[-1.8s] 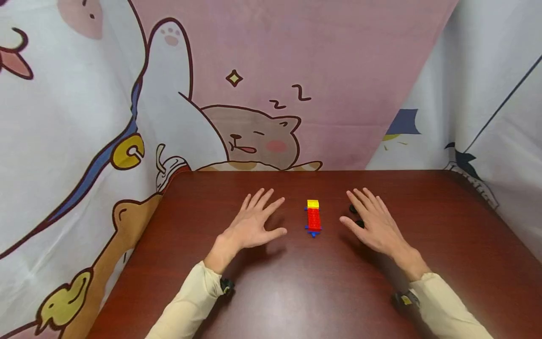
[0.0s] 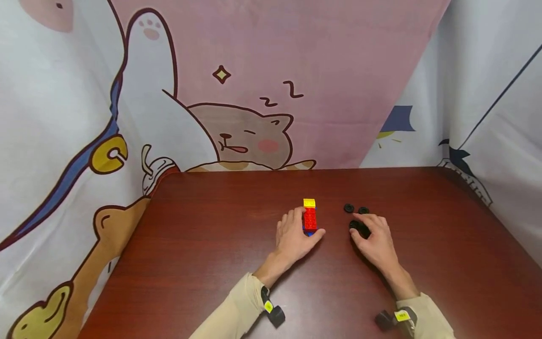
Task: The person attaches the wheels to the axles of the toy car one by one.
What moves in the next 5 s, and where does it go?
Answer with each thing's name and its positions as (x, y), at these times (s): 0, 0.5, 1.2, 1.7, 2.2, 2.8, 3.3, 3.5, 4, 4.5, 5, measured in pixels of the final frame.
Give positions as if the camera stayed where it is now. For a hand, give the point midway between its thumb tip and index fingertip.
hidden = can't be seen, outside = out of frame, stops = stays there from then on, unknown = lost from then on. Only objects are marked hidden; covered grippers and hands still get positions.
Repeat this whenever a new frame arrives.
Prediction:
red, yellow and blue toy car: (310, 218) (308, 210) (300, 205) (302, 204) (296, 196) (294, 196) (296, 196) (296, 196) stops
black toy wheel: (355, 225) (349, 222) (319, 221) (316, 217) (307, 208) (303, 209) (304, 206) (302, 206) (303, 208) stops
left hand: (319, 221) (313, 215) (315, 213) (311, 210) (305, 201) stops
right hand: (359, 223) (351, 220) (326, 217) (323, 213) (312, 206) (308, 208) stops

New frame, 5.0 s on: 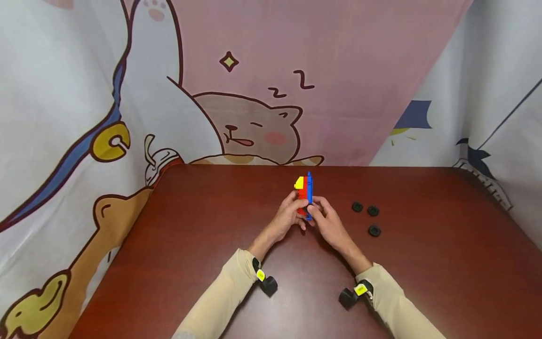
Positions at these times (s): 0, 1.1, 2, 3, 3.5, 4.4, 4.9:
red, yellow and blue toy car: (305, 197) (302, 203) (302, 208) (303, 209) (304, 211) (307, 216) (308, 216)
black toy wheel: (310, 209) (305, 215) (306, 220) (307, 222) (307, 222) (312, 227) (311, 226)
black toy wheel: (374, 231) (342, 218) (316, 198) (313, 198) stops
right hand: (314, 202) (347, 217) (320, 197) (318, 196) (316, 202) (318, 196) (318, 198)

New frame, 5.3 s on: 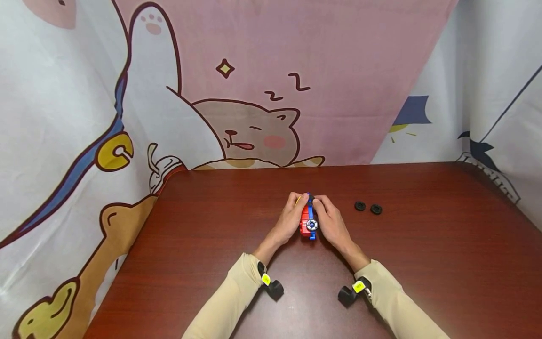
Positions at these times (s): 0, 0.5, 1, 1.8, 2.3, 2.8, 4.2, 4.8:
red, yellow and blue toy car: (307, 218) (305, 219) (304, 221) (302, 222) (303, 222) (300, 217) (311, 200) (319, 198)
black toy wheel: (310, 202) (309, 202) (309, 204) (309, 206) (309, 206) (305, 202) hidden (313, 183)

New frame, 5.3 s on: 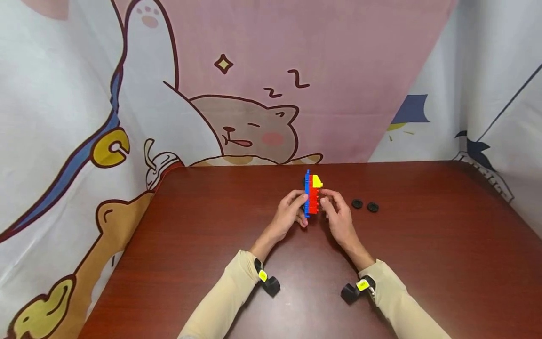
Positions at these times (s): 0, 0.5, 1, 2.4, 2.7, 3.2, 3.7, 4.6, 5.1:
black toy wheel: (357, 203) (357, 203) (356, 202) (310, 209) stops
right hand: (328, 196) (366, 200) (362, 201) (315, 209) (316, 208) (324, 202) stops

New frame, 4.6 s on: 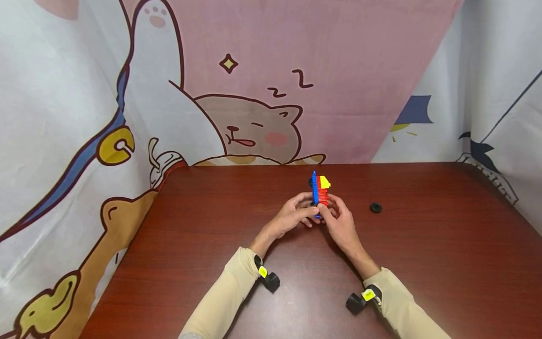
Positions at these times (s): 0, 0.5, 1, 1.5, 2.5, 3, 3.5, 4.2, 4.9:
red, yellow and blue toy car: (321, 195) (319, 194) (330, 206) (321, 213) (321, 212) (320, 211) (318, 212) (321, 219) (319, 221)
black toy wheel: (311, 182) (310, 181) (322, 191) (313, 199) (310, 199) (310, 199) hidden hidden hidden
black toy wheel: (318, 208) (316, 208) (324, 220) (316, 227) (315, 224) (315, 225) (315, 223) (314, 228) (311, 231)
black toy wheel: (375, 208) (375, 208) (375, 208) (375, 208) (371, 206) (352, 201) (323, 202) (318, 200) (316, 205)
right hand: (329, 200) (327, 199) (340, 196) (330, 200) (374, 204) (356, 198) (327, 200) (321, 200) (317, 203)

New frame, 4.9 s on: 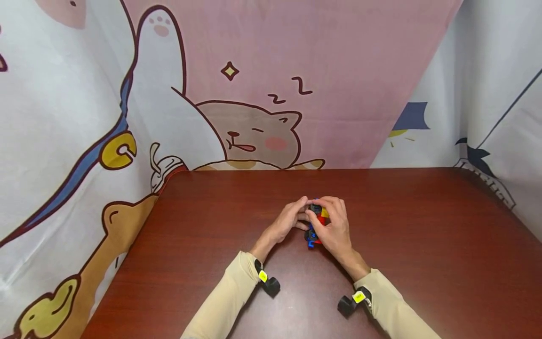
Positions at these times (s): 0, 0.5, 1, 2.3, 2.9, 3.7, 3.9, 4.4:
red, yellow and blue toy car: (318, 225) (316, 226) (315, 225) (312, 211) (316, 212) stops
black toy wheel: (311, 234) (311, 236) (309, 237) (305, 221) (306, 223) (312, 226) stops
black toy wheel: (315, 209) (317, 209) (313, 209) (302, 196) (308, 201) hidden hidden hidden
left hand: (318, 201) (321, 206) (320, 206) (313, 197) (318, 208) stops
right hand: (316, 207) (319, 207) (321, 201) (325, 207) (326, 209) (330, 207) stops

